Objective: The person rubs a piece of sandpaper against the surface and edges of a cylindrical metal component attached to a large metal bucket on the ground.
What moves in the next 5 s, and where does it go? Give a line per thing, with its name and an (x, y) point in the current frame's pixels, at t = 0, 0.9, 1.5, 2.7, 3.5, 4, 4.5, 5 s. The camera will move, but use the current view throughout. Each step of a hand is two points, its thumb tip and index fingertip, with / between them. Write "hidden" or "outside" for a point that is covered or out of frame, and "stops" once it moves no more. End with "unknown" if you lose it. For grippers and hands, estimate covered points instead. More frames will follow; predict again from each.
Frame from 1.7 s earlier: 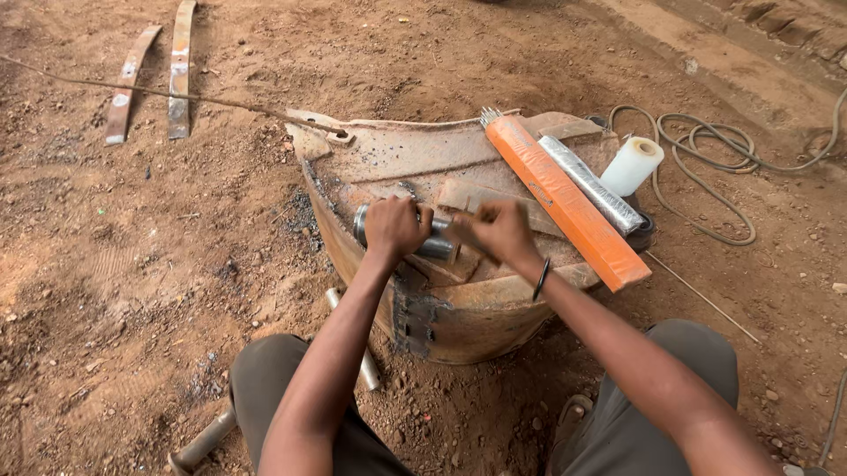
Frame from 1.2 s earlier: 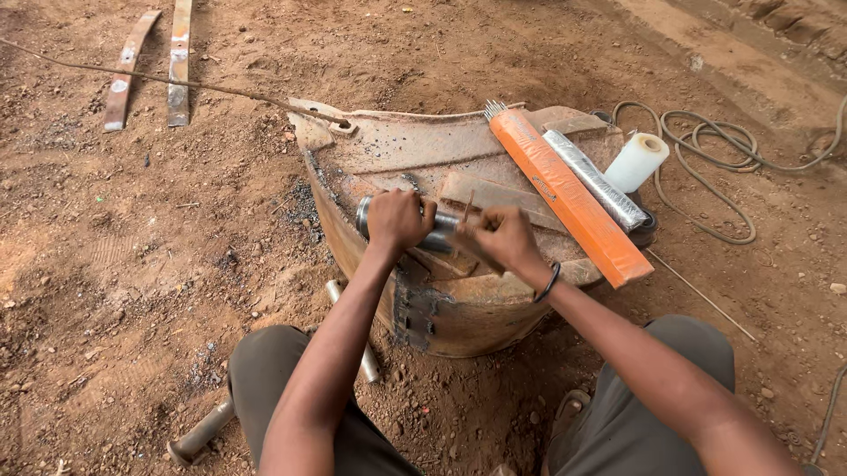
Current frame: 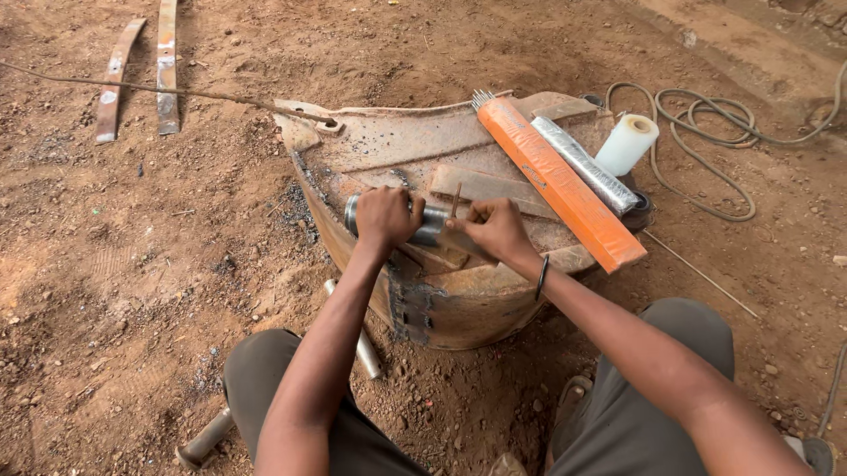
piece of reddish-brown sandpaper: (464, 241) (464, 219) (494, 210) (465, 225) (516, 159) (458, 263) (450, 272) (462, 219)
right hand: (449, 227)/(470, 235) (451, 201)/(475, 213) (482, 183)/(504, 206) (451, 212)/(459, 217) (513, 131)/(532, 153) (451, 243)/(464, 238) (446, 246)/(456, 248) (459, 201)/(474, 208)

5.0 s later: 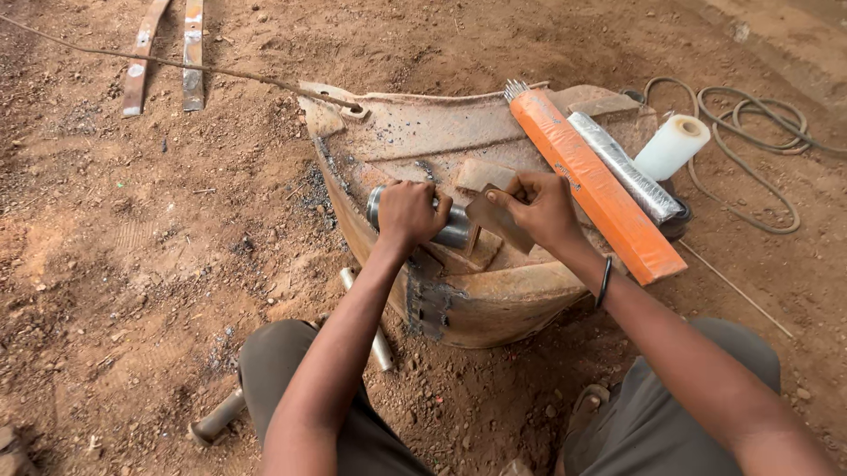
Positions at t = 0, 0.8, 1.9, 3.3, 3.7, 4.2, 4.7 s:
piece of reddish-brown sandpaper: (496, 219) (485, 257) (478, 273) (483, 271) (491, 281) (482, 249) (518, 286)
left hand: (446, 192)/(425, 211) (444, 191)/(427, 206) (445, 194)/(428, 208) (450, 199)/(426, 212) (447, 196)/(426, 213) (445, 197)/(430, 208) (455, 209)/(435, 204)
right hand: (495, 200)/(509, 210) (482, 220)/(487, 224) (472, 248)/(484, 250) (478, 246)/(491, 246) (479, 260)/(488, 256) (476, 230)/(489, 232) (508, 262)/(517, 256)

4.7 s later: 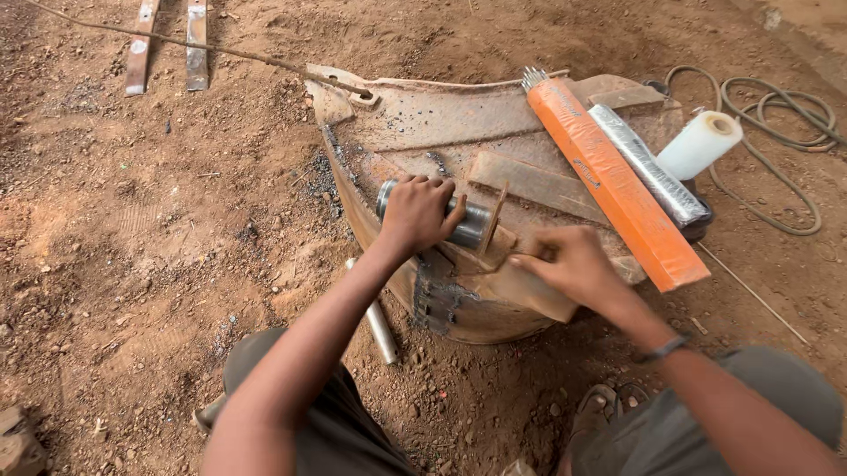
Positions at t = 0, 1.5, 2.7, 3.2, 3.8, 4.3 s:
piece of reddish-brown sandpaper: (527, 287) hidden (506, 277) (499, 236) (502, 241) (495, 244)
left hand: (463, 203)/(442, 198) (503, 282)/(459, 229) (434, 197)/(420, 189) (447, 192)/(432, 191) (460, 191)/(442, 200) (465, 193)/(444, 202)
right hand: (517, 262)/(527, 256) (771, 386)/(774, 386) (497, 245)/(504, 249) (497, 207)/(505, 209) (505, 209)/(508, 211) (502, 212)/(504, 215)

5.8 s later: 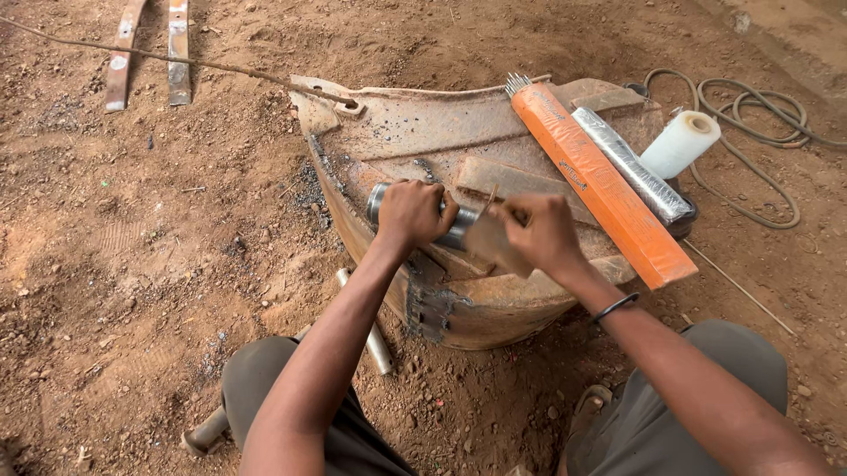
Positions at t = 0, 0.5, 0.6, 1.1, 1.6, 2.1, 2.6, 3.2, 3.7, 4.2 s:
piece of reddish-brown sandpaper: (494, 242) (508, 233) (504, 233) (492, 243) (495, 228) (490, 246) (495, 231) (496, 227) (492, 243) (490, 258)
right hand: (501, 211)/(500, 212) (497, 202)/(512, 206) (496, 205)/(504, 205) (493, 213)/(496, 217) (494, 200)/(495, 200) (492, 222)/(489, 219) (495, 203)/(497, 206) (495, 196)/(495, 200) (493, 216)/(489, 218) (492, 234)/(490, 233)

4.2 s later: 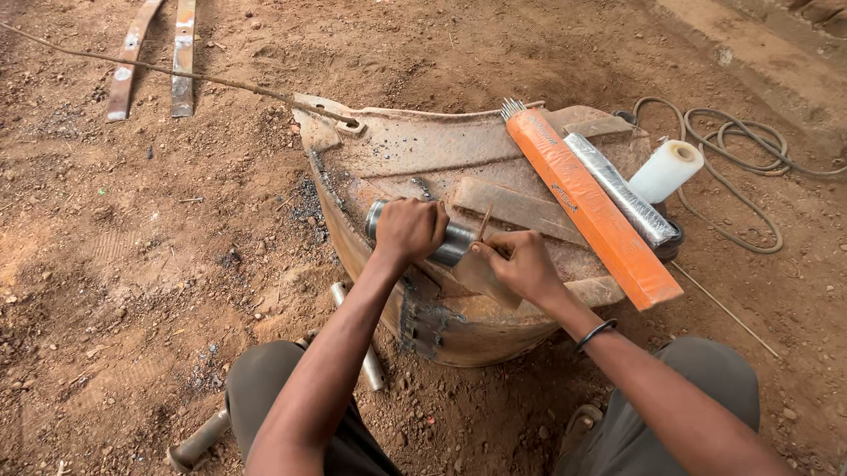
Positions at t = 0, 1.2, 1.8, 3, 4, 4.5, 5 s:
piece of reddish-brown sandpaper: (483, 275) (481, 278) (480, 276) (482, 274) (484, 251) (483, 269) (478, 283)
right hand: (485, 252)/(483, 250) (477, 251)/(479, 245) (482, 252)/(481, 247) (479, 251)/(482, 249) (486, 222)/(484, 218) (482, 243)/(482, 240) (480, 255)/(477, 253)

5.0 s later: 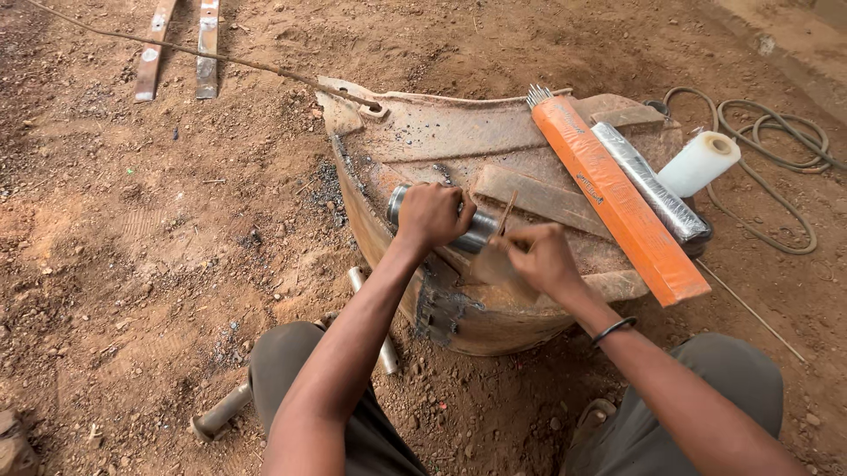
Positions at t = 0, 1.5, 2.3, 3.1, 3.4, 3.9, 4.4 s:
piece of reddish-brown sandpaper: (498, 270) (491, 280) (642, 199) (658, 252) (668, 292) hidden hidden
left hand: (472, 197)/(450, 215) (470, 193)/(450, 207) (469, 199)/(451, 204) (461, 204)/(453, 204) (492, 198)/(481, 197) (610, 227)/(566, 208) (797, 376)/(714, 317)
right hand: (501, 242)/(498, 240) (488, 254)/(490, 254) (654, 169)/(653, 191) (655, 269)/(657, 263) (684, 325)/(665, 305) outside outside

